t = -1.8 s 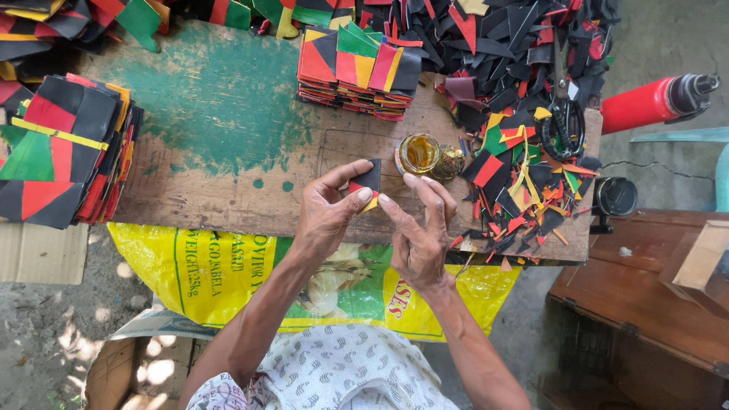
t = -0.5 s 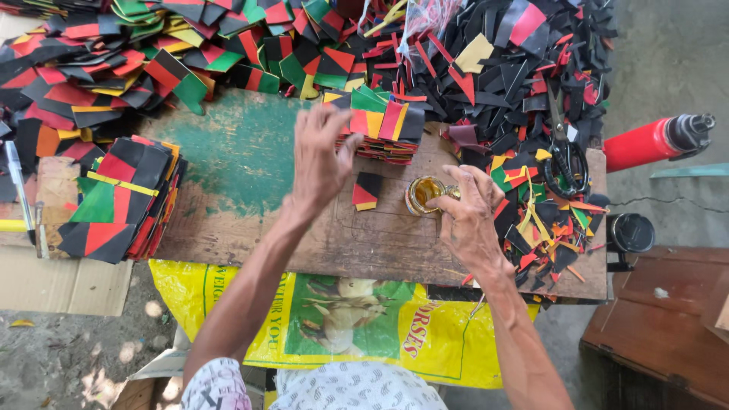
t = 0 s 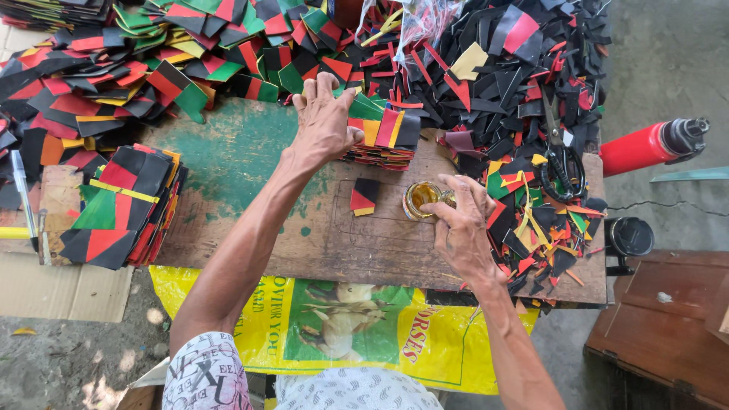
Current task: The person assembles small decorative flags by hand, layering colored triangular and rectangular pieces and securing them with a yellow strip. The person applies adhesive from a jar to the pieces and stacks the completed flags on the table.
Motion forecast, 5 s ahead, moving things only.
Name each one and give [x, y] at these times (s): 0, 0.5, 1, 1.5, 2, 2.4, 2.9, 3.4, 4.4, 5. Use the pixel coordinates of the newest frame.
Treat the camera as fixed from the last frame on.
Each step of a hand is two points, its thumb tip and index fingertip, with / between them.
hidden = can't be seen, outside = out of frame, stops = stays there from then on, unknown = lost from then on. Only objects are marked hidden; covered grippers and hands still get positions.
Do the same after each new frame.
yellow and orange-red patch piece: [364, 130] [361, 109] [353, 222] [384, 236] [386, 237] [387, 236] [384, 230] stops
left hand: [357, 140]/[353, 94] [356, 124]/[347, 88] [357, 218]/[357, 212] [380, 245]/[383, 226] [384, 245]/[388, 225] [384, 245]/[388, 225] [383, 239]/[387, 218] stops
right hand: [441, 221]/[425, 209] [442, 229]/[426, 209] [419, 243]/[409, 228] [400, 237]/[400, 211] [406, 237]/[400, 214] [407, 233]/[399, 211] [411, 245]/[396, 229] [412, 250]/[394, 241] [418, 242]/[404, 220] [408, 242]/[400, 208]

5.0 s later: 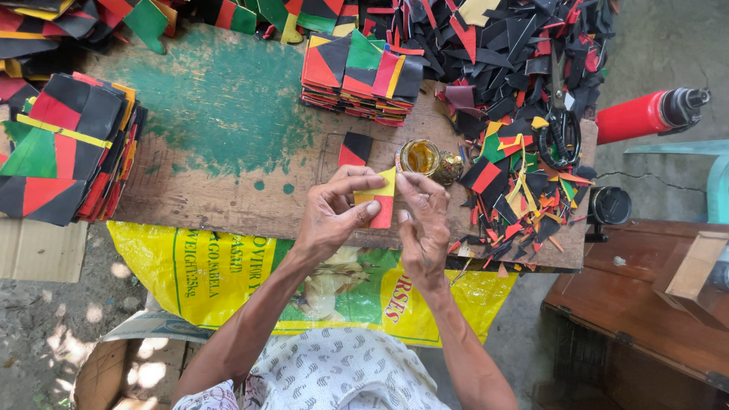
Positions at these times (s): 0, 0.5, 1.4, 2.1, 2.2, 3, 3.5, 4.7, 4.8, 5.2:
yellow and orange-red patch piece: [378, 197] [357, 181] [353, 184] [376, 200] [375, 200] [368, 191] [364, 187] [353, 159] stops
left hand: [379, 208]/[382, 183] [356, 188]/[335, 156] [353, 192]/[335, 150] [377, 216]/[383, 190] [377, 216]/[383, 190] [369, 206]/[372, 180] [365, 202]/[367, 176] [352, 166]/[355, 143] stops
right hand: [403, 216]/[399, 178] [443, 189]/[425, 176] [443, 193]/[423, 177] [394, 209]/[398, 177] [394, 209]/[397, 179] [400, 219]/[386, 201] [404, 223]/[384, 216] [442, 191]/[427, 181] [442, 189]/[424, 178] [439, 188]/[422, 177]

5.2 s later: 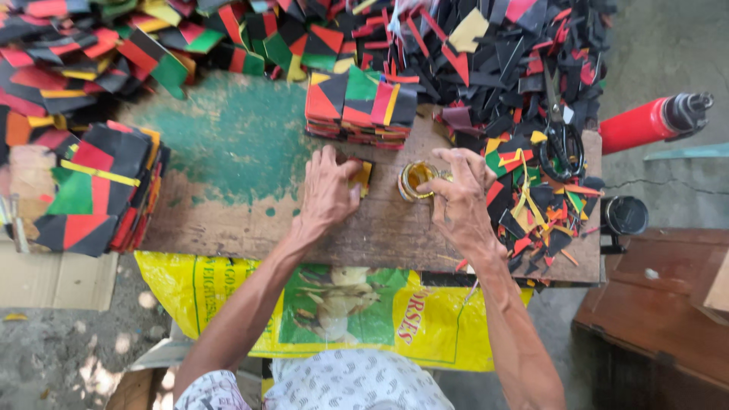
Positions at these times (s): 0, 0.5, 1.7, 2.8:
crimson piece with yellow strip: [385, 104] [385, 104] [364, 182] [383, 218]
left hand: [355, 187]/[357, 167] [381, 108]/[378, 65] [353, 180]/[344, 173] [378, 224]/[381, 200]
right hand: [437, 199]/[420, 189] [435, 197]/[419, 186] [435, 204]/[417, 187] [394, 229]/[394, 198]

